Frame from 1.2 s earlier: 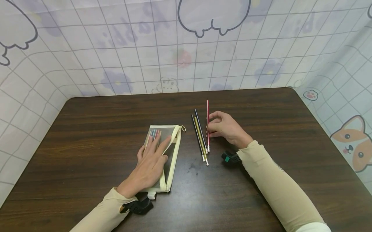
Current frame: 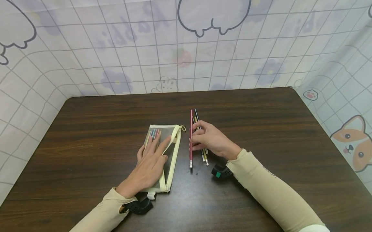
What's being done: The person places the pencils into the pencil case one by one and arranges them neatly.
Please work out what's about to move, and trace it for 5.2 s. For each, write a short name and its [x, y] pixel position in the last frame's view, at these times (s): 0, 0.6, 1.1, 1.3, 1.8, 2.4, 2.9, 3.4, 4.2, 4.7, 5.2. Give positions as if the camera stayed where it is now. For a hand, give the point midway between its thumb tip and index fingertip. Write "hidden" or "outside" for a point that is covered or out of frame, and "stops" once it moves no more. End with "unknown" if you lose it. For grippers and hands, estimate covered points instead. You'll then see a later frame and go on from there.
red pencil: [191, 139] [186, 144] [183, 146] [181, 147] [176, 149] [172, 155] hidden hidden hidden hidden hidden
right hand: [190, 135] [185, 140] [183, 142] [181, 144] [176, 148] [173, 152] [176, 146] [184, 135] [193, 127] [197, 126] [199, 127]

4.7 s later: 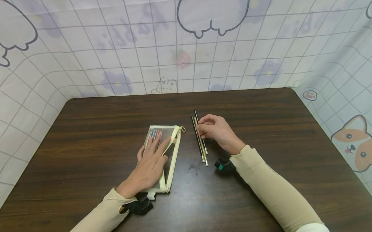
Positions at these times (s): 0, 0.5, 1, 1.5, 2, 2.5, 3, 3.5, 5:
blue pencil: [201, 131] [201, 131] [201, 131] [201, 131] [201, 131] [201, 131] [202, 132] [204, 131] [190, 139]
right hand: [197, 126] [198, 127] [199, 129] [199, 132] [200, 132] [199, 133] [200, 133] [202, 130] [189, 135]

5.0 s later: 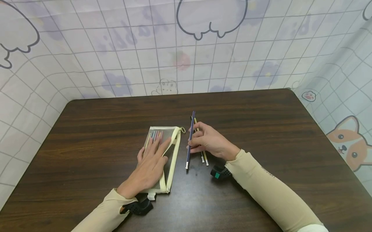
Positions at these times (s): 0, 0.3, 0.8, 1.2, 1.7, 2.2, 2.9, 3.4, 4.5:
blue pencil: [190, 140] [185, 144] [179, 150] [177, 153] [174, 156] [173, 156] [172, 157] hidden hidden
right hand: [189, 136] [185, 140] [178, 146] [177, 148] [174, 151] [172, 153] [171, 154] [170, 155] [187, 131]

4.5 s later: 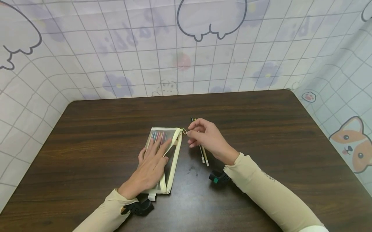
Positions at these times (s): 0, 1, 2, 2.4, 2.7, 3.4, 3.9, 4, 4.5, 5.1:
right hand: [187, 131] [197, 128] [197, 133] [198, 134] [198, 134] [198, 137] [199, 138] [199, 138] [199, 139] [202, 136]

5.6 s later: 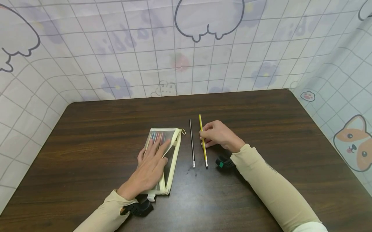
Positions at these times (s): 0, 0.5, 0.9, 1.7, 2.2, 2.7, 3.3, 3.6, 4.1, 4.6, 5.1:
yellow pencil: [203, 140] [199, 141] [193, 142] [183, 146] [176, 153] [171, 156] [171, 157] [170, 159] hidden hidden hidden
right hand: [199, 135] [195, 134] [190, 136] [182, 140] [175, 146] [169, 153] [170, 152] [170, 154] [168, 154] [175, 144] [185, 133]

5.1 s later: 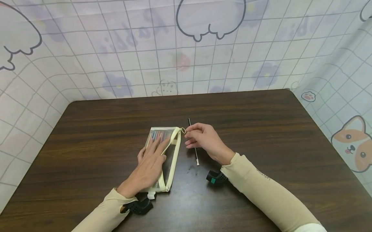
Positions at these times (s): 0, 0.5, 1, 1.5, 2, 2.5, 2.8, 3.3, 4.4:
right hand: [186, 132] [192, 130] [193, 132] [192, 136] [193, 137] [195, 138] [194, 138] [193, 137] [190, 136]

